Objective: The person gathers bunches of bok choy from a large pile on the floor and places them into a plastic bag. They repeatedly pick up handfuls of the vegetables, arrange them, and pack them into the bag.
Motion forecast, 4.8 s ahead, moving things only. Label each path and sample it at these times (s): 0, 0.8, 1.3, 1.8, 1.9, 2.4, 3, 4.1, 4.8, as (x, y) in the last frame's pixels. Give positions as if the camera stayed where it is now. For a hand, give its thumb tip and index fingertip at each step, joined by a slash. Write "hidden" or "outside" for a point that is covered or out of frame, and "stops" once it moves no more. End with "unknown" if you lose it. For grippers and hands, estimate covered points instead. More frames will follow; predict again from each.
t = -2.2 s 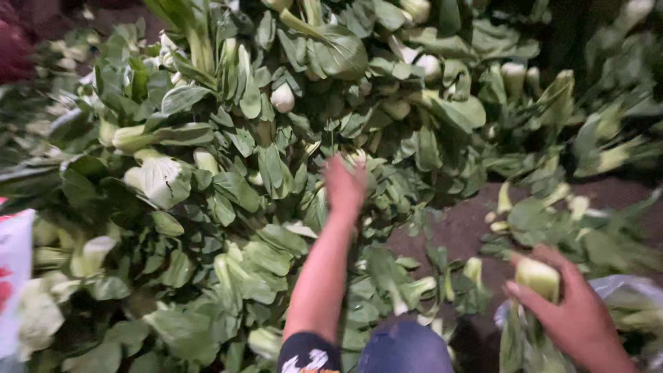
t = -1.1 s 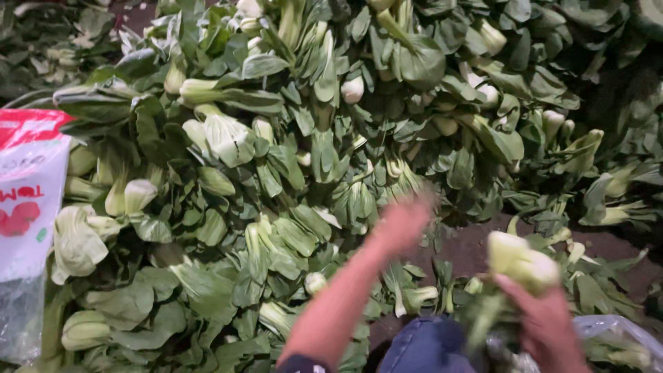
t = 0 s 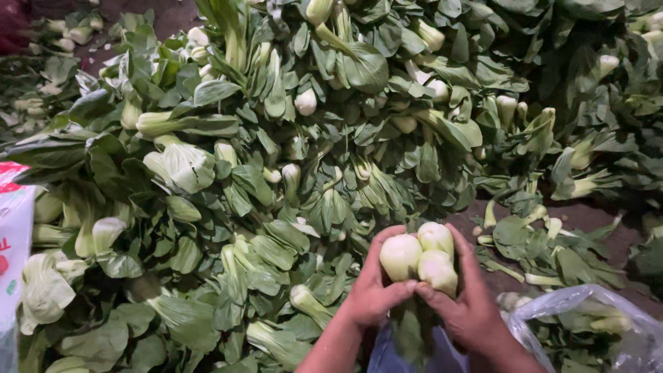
bunch of bok choy: (421, 264) (484, 267) (541, 294) (601, 321) (554, 288) (469, 300) (486, 336) (562, 357) (577, 324)
left hand: (416, 282)/(404, 229) (461, 279)/(459, 232) (326, 103)/(302, 87) (325, 223)/(303, 196) (357, 255)/(339, 223) (450, 306)/(437, 277) (465, 344)/(461, 278) outside/(554, 311) (297, 173)/(265, 163)
right hand: (421, 284)/(447, 227) (462, 302)/(475, 263) (575, 321)/(604, 297) (530, 305)/(566, 283) (508, 306)/(544, 282) (458, 314)/(530, 278) (483, 349)/(534, 306) outside/(571, 326) (534, 339)/(563, 302)

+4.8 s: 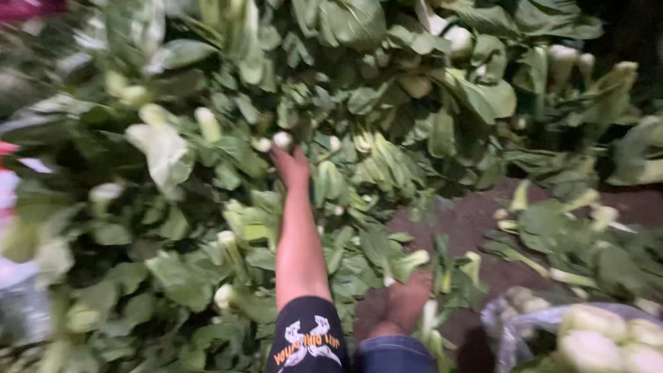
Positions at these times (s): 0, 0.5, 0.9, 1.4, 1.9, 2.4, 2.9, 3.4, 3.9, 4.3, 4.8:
bunch of bok choy: (606, 342) (564, 316) (613, 349) outside outside outside (609, 365) (524, 358) (525, 348) (516, 345) (521, 340)
clear plastic bag: (539, 332) (539, 332) (539, 332) (539, 332) (574, 329) (559, 325) outside (561, 350) (565, 346) (570, 349) (580, 350)
left hand: (297, 139)/(263, 128) (406, 260)/(408, 216) outside outside (480, 283)/(482, 274) outside (529, 351)/(487, 311) (467, 329)/(468, 311) (474, 324)/(477, 310) (478, 328)/(483, 313) (486, 323)/(492, 304)
right hand: (545, 350)/(595, 313) (531, 356)/(634, 297) outside/(641, 331) outside outside outside outside outside/(549, 327) outside/(543, 324) (531, 369)/(530, 323) (537, 362)/(525, 329)

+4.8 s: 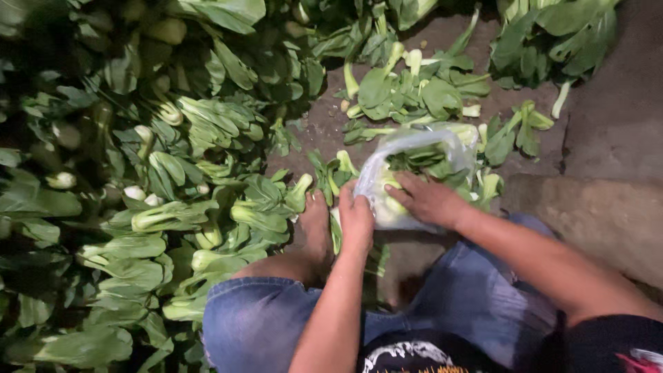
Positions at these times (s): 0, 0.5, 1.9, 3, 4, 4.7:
bunch of bok choy: (394, 193) (391, 190) (414, 189) hidden hidden hidden
clear plastic bag: (416, 174) (417, 174) (427, 180) (438, 183) (356, 177) (356, 177)
bok choy head: hidden hidden hidden hidden (209, 204) (309, 197)
left hand: (360, 199)/(359, 181) (362, 198)/(366, 183) (358, 180)/(356, 175) (378, 171)/(370, 158) (219, 209)/(194, 201) (261, 225)/(241, 215)
right hand: (411, 201)/(389, 184) (410, 221)/(383, 192) (462, 232)/(449, 218) (398, 209)/(376, 191) (283, 226)/(260, 178) (301, 204)/(302, 170)

